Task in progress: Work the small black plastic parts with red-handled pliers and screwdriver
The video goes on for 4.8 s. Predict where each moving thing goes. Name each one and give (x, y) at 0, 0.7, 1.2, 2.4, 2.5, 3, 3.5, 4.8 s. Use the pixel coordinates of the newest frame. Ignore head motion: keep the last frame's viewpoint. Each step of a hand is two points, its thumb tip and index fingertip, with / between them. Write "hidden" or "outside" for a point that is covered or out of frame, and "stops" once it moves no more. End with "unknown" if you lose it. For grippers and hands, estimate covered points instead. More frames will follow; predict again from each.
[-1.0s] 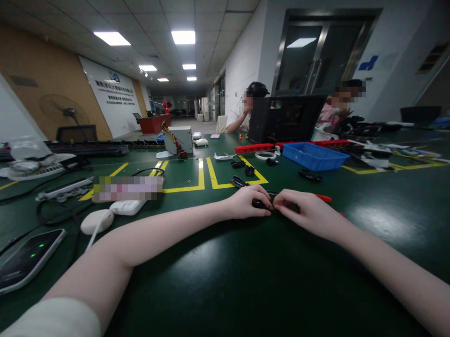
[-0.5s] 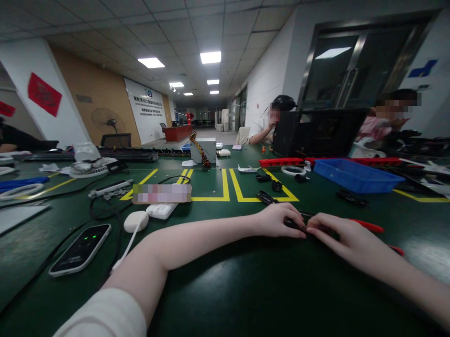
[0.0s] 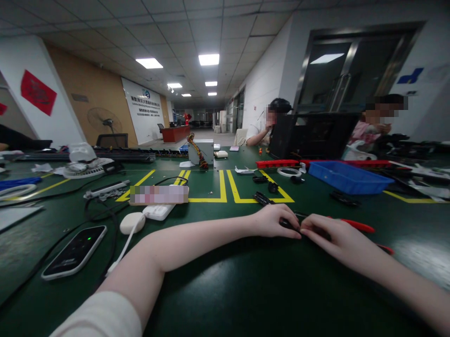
red-handled pliers: (352, 225) (352, 225) (335, 223) (345, 226) (343, 228) (341, 231) (340, 232) (337, 232)
left hand: (301, 240)/(299, 233) (302, 240)/(302, 235) (303, 240)/(305, 235) (298, 230)/(300, 228) (299, 231)/(300, 228) (299, 231)/(300, 228) stops
right hand: (303, 231)/(303, 234) (305, 231)/(306, 235) (327, 228)/(326, 217) (355, 232)/(347, 219) (348, 233)/(344, 221) (335, 239)/(340, 225) (335, 237)/(342, 228) (334, 235)/(342, 233)

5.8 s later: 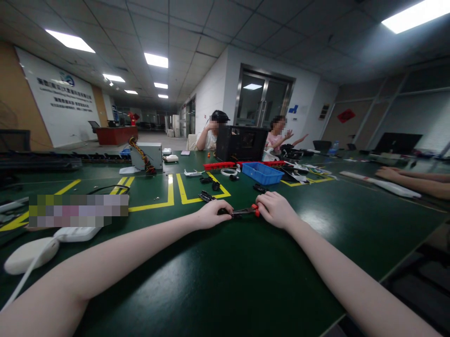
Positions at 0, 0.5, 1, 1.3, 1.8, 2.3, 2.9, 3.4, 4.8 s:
right hand: (258, 204)/(258, 207) (258, 205)/(259, 210) (260, 203)/(260, 207) (261, 202)/(261, 206) (260, 202)/(261, 206) (258, 203)/(258, 206) (257, 204)/(258, 209) (256, 205)/(257, 209) (250, 212)/(257, 211)

